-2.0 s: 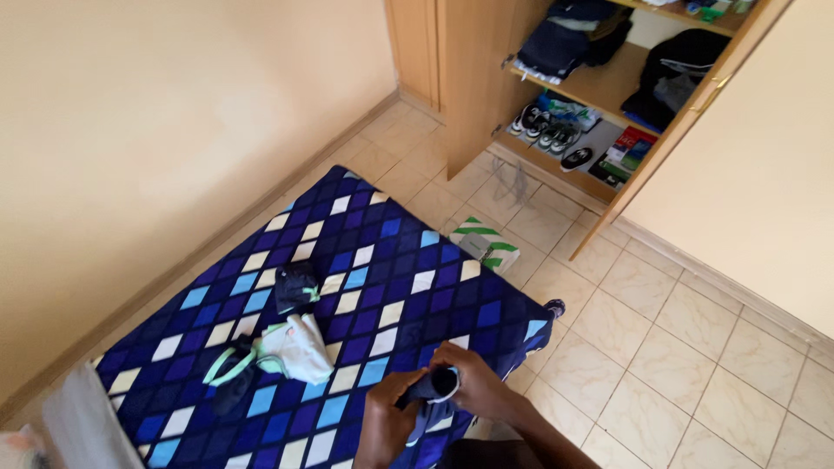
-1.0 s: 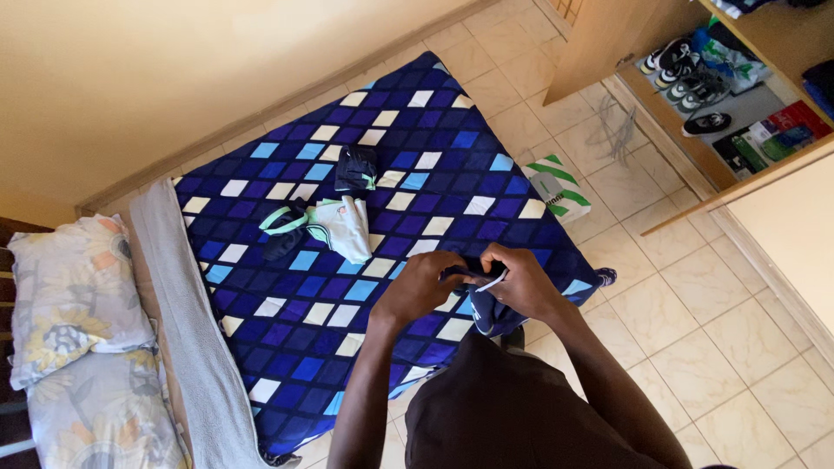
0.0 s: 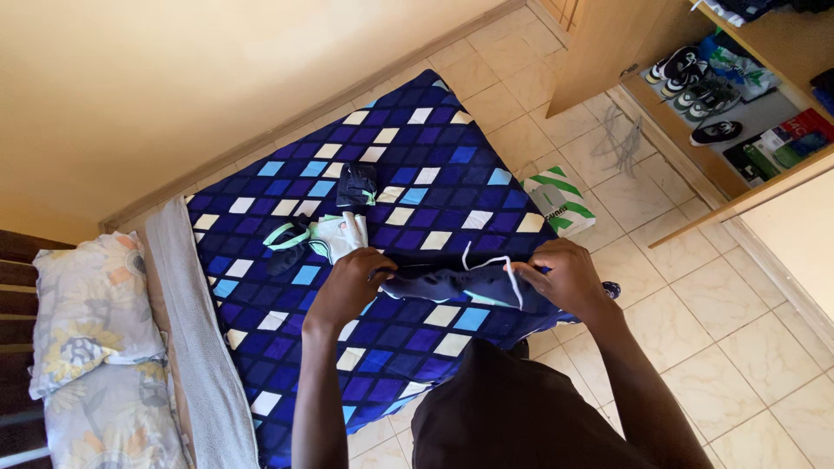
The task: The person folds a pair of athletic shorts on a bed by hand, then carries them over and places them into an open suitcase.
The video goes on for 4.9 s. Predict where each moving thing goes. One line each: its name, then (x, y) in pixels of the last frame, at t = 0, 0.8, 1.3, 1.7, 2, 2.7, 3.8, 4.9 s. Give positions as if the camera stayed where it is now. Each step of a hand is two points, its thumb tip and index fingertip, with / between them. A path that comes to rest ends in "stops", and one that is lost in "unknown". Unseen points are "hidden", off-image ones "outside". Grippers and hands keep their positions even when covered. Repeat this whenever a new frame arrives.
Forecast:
navy athletic shorts with mint trim: (456, 284) (469, 294) (470, 282) (482, 273) (460, 281) (443, 269) (434, 267) (406, 266)
left hand: (390, 277)/(394, 266) (445, 288)/(457, 270) (453, 275)/(460, 258) (454, 271)/(464, 253) (430, 263)/(445, 246) (422, 257)/(435, 237) (404, 261)/(421, 240) (358, 258)/(374, 231)
right hand: (510, 271)/(533, 274) (487, 299)/(499, 301) (478, 306)/(494, 318) (468, 306)/(468, 299) (481, 303)/(471, 288) (450, 301)/(455, 300) (455, 305)/(457, 298) (504, 317)/(503, 316)

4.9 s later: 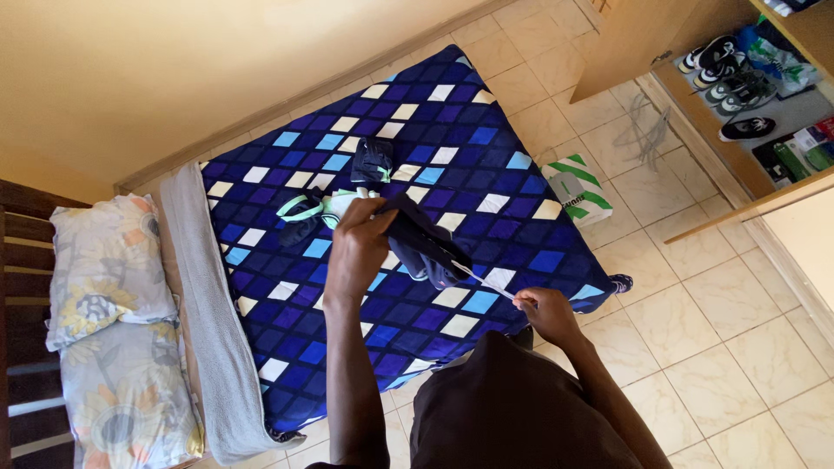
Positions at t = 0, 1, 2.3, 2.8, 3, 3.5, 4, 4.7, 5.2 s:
navy athletic shorts with mint trim: (424, 244) (441, 242) (431, 245) (482, 249) (484, 262) (479, 284) (477, 283) (470, 283) (460, 283)
left hand: (378, 231)/(396, 205) (391, 233)/(409, 205) (403, 230)/(419, 210) (432, 257)/(451, 239) (447, 268)/(467, 250) (429, 265)/(448, 252) (424, 265)/(444, 259) (418, 267)/(428, 258) (409, 271)/(418, 261)
right hand: (517, 300)/(516, 299) (440, 311)/(433, 295) (483, 266)/(468, 261) (462, 264)/(455, 249) (476, 278)/(470, 255) (524, 296)/(522, 278) (512, 312)/(521, 313) (510, 308)/(532, 302) (513, 299)/(527, 296)

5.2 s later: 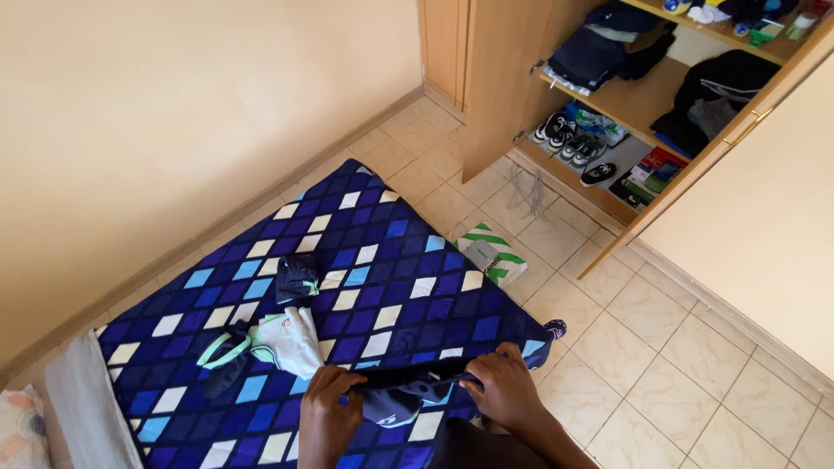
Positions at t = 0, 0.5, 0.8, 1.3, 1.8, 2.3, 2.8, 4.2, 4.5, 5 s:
navy athletic shorts with mint trim: (407, 387) (401, 398) (381, 428) (385, 447) (368, 431) (402, 379) (436, 355) (432, 366) (427, 334) (411, 302)
left hand: (352, 392)/(359, 378) (341, 413)/(348, 399) (324, 436)/(331, 422) (334, 432)/(335, 425) (304, 459)/(283, 418) (334, 414)/(312, 382) (373, 389)/(379, 369) (393, 405)/(380, 397) (378, 347)/(372, 354) (359, 286)/(351, 289)
right hand: (462, 386)/(473, 378) (451, 406)/(458, 397) (439, 430)/(446, 421) (433, 449)/(439, 442) (430, 408)/(427, 389) (458, 357)/(458, 334) (472, 323)/(469, 302) (490, 353)/(494, 348) (455, 299)/(458, 293) (408, 248)/(411, 241)

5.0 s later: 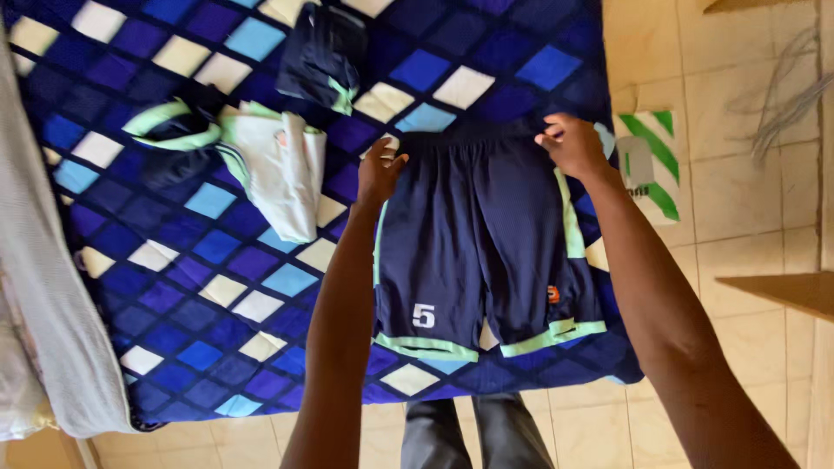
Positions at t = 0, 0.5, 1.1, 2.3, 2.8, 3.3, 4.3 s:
navy athletic shorts with mint trim: (477, 234) (477, 231) (483, 228) (484, 229) (486, 231) (326, 301) (443, 185)
left hand: (410, 155)/(396, 147) (385, 333)/(380, 340) (399, 179)/(390, 190) (405, 151)/(401, 158) (405, 152)/(401, 157) (221, 160)/(224, 160) (333, 253)/(316, 259)
right hand: (534, 139)/(547, 125) (572, 308)/(584, 310) (356, 357)/(376, 334) (380, 341)/(382, 336) (381, 347)/(383, 348) (422, 371)/(425, 369) (534, 311)/(539, 315)

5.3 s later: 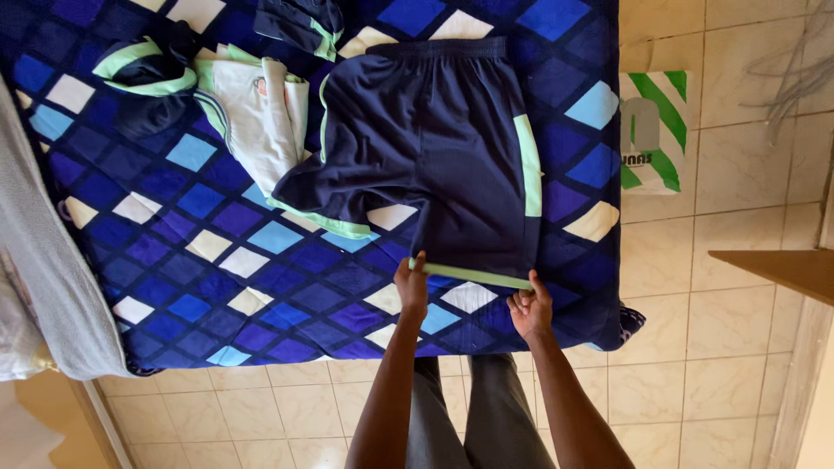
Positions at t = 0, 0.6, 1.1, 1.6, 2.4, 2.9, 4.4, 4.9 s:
navy athletic shorts with mint trim: (430, 154) (426, 165) (421, 168) (419, 164) (421, 174) (427, 172) (437, 177) (443, 174)
left hand: (423, 254)/(423, 268) (383, 280)/(386, 279) (293, 208)/(276, 203) (300, 210)/(286, 203) (307, 278)/(305, 267) (314, 263)/(310, 263) (341, 274)/(331, 279) (320, 263)/(318, 261)
right hand: (538, 270)/(533, 293) (531, 293)/(527, 301) (376, 273)/(392, 254) (372, 239)/(379, 231) (394, 295)/(388, 287) (400, 284)/(401, 295) (567, 258)/(570, 259) (318, 282)/(333, 270)

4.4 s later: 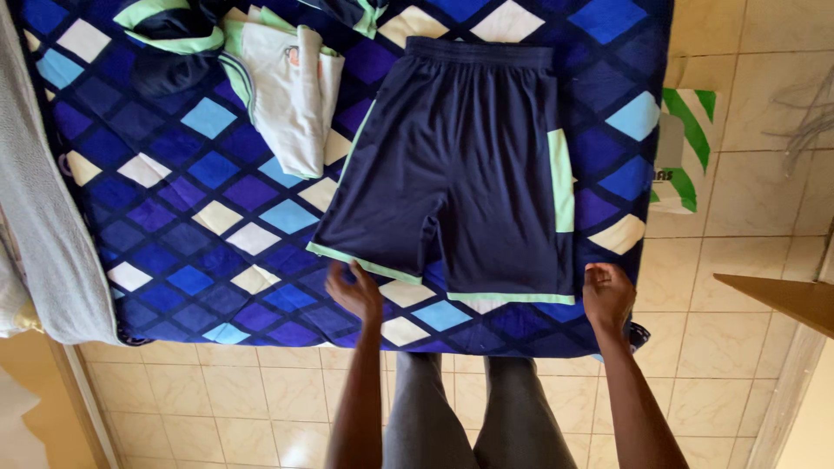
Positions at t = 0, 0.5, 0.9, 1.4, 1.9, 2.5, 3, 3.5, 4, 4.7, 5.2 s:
navy athletic shorts with mint trim: (463, 169) (468, 167) (469, 171) (478, 176) (483, 177) (513, 184) (503, 184) (505, 177) (505, 178) (505, 182) (511, 162)
left hand: (355, 260)/(343, 265) (332, 247)/(330, 245) (342, 206)/(341, 203) (425, 47)/(415, 53) (429, 44)/(413, 56) (557, 50)/(541, 65) (556, 65)/(544, 66) (459, 277)/(441, 277) (453, 292)/(448, 297) (444, 298)/(444, 299) (419, 224)/(424, 218)
right hand: (589, 265)/(592, 266) (333, 267)/(348, 255) (352, 257)/(357, 272) (388, 276)/(391, 279) (457, 287)/(456, 287) (547, 301)/(542, 302) (570, 286)/(569, 288) (576, 284)/(581, 290) (576, 285)/(580, 289) (565, 289)/(573, 292) (607, 225)/(613, 208)

